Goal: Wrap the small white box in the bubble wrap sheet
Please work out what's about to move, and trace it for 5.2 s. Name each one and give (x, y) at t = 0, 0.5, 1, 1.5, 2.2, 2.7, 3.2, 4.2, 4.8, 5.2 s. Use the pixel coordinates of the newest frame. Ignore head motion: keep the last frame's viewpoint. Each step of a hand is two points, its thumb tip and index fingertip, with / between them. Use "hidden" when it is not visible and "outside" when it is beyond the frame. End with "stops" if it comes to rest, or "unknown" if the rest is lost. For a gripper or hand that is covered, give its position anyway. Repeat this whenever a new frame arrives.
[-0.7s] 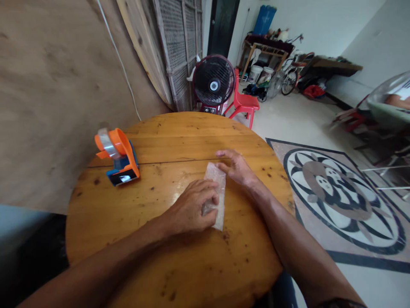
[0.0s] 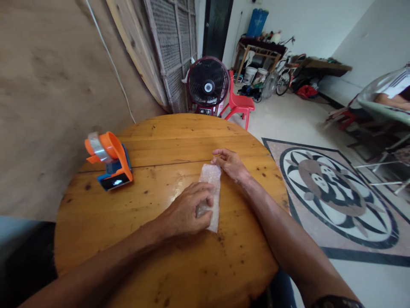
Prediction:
bubble wrap sheet: (211, 193) (211, 192) (212, 193) (211, 193) (211, 194) (211, 191) (209, 197) (202, 223) (201, 221) (200, 213)
left hand: (205, 211)/(212, 208) (207, 212)/(212, 209) (207, 212)/(212, 210) (206, 212)/(212, 210) (207, 211)/(211, 210) (211, 212)/(212, 215) (209, 213)/(212, 214) (202, 232)/(205, 221) (211, 239)/(201, 233) (208, 227)/(205, 230)
right hand: (212, 159)/(213, 154) (212, 157)/(213, 153) (210, 168)/(209, 154) (216, 175)/(211, 153) (208, 165)/(208, 165) (208, 163)/(209, 163) (206, 174)/(207, 173) (208, 215)/(207, 209) (203, 209)/(204, 205) (197, 200)/(200, 199)

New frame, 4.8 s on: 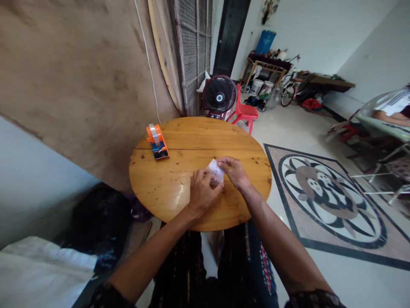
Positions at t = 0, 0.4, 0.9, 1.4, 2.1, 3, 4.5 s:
small white box with red print: hidden hidden hidden hidden (216, 178) (215, 180) (214, 169)
left hand: (220, 184)/(214, 181) (218, 179)/(217, 180) (213, 178)/(214, 184) (212, 178)/(213, 183) (206, 184)/(208, 175) (216, 185)/(223, 173) (211, 166)/(210, 154)
right hand: (217, 164)/(217, 164) (214, 161)/(215, 162) (221, 154)/(221, 155) (221, 172)/(217, 172) (217, 187)/(209, 183) (223, 190)/(212, 185) (219, 160)/(216, 160)

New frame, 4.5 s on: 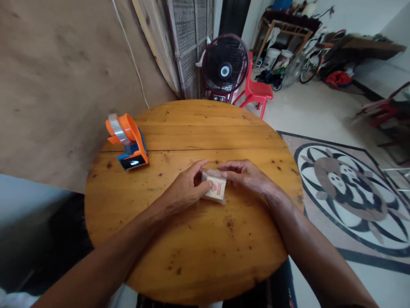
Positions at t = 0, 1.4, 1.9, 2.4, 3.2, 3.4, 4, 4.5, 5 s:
left hand: (210, 184)/(210, 161) (219, 185)/(217, 165) stops
right hand: (223, 174)/(217, 171) (228, 171)/(224, 167) (235, 182)/(227, 165) (231, 170)/(229, 170) (232, 171)/(229, 171) (235, 184)/(228, 169) (234, 176)/(229, 172) (230, 174)/(226, 173) (232, 167)/(227, 169)

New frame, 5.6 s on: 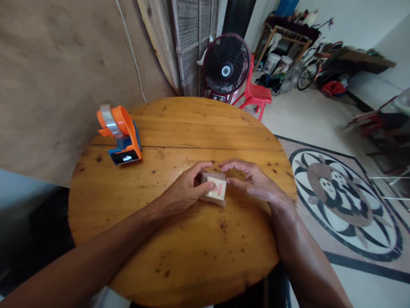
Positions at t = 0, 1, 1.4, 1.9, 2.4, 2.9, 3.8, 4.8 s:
right hand: (227, 181)/(221, 172) (227, 163)/(223, 166) (228, 163)/(225, 167) (229, 162)/(228, 165) (230, 181)/(224, 171) (227, 168)/(224, 169) (212, 170)/(214, 176) (217, 186)/(209, 185)

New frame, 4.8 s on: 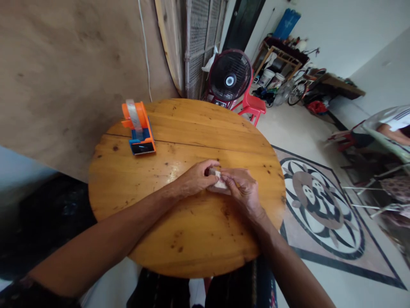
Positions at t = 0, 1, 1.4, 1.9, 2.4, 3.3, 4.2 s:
left hand: (220, 179)/(222, 167) (222, 178)/(225, 175) (220, 179)/(226, 176) (214, 182)/(221, 170) (208, 168)/(212, 163) (206, 170)/(213, 162) (202, 169)/(206, 173)
right hand: (225, 178)/(219, 176) (227, 184)/(226, 173) (225, 190)/(226, 170) (222, 193)/(227, 163) (224, 191)/(228, 163) (222, 187)/(227, 160) (227, 188)/(227, 169)

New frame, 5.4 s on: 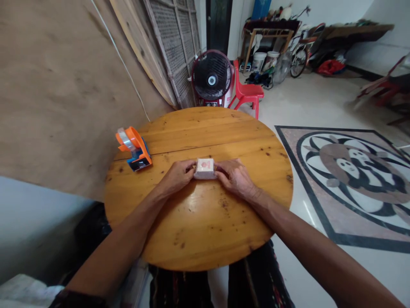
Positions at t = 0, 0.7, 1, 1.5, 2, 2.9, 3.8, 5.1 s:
left hand: (196, 169)/(205, 165) (195, 170)/(203, 170) (195, 167)/(202, 163) (196, 156)/(201, 151) (196, 156)/(204, 151) (185, 152)/(196, 147) (198, 156)/(204, 148) (201, 185)/(200, 153)
right hand: (216, 173)/(213, 167) (217, 164)/(211, 161) (218, 163)/(212, 158) (211, 165)/(216, 151) (211, 163)/(212, 150) (224, 155)/(221, 144) (206, 166)/(208, 149) (214, 178)/(215, 151)

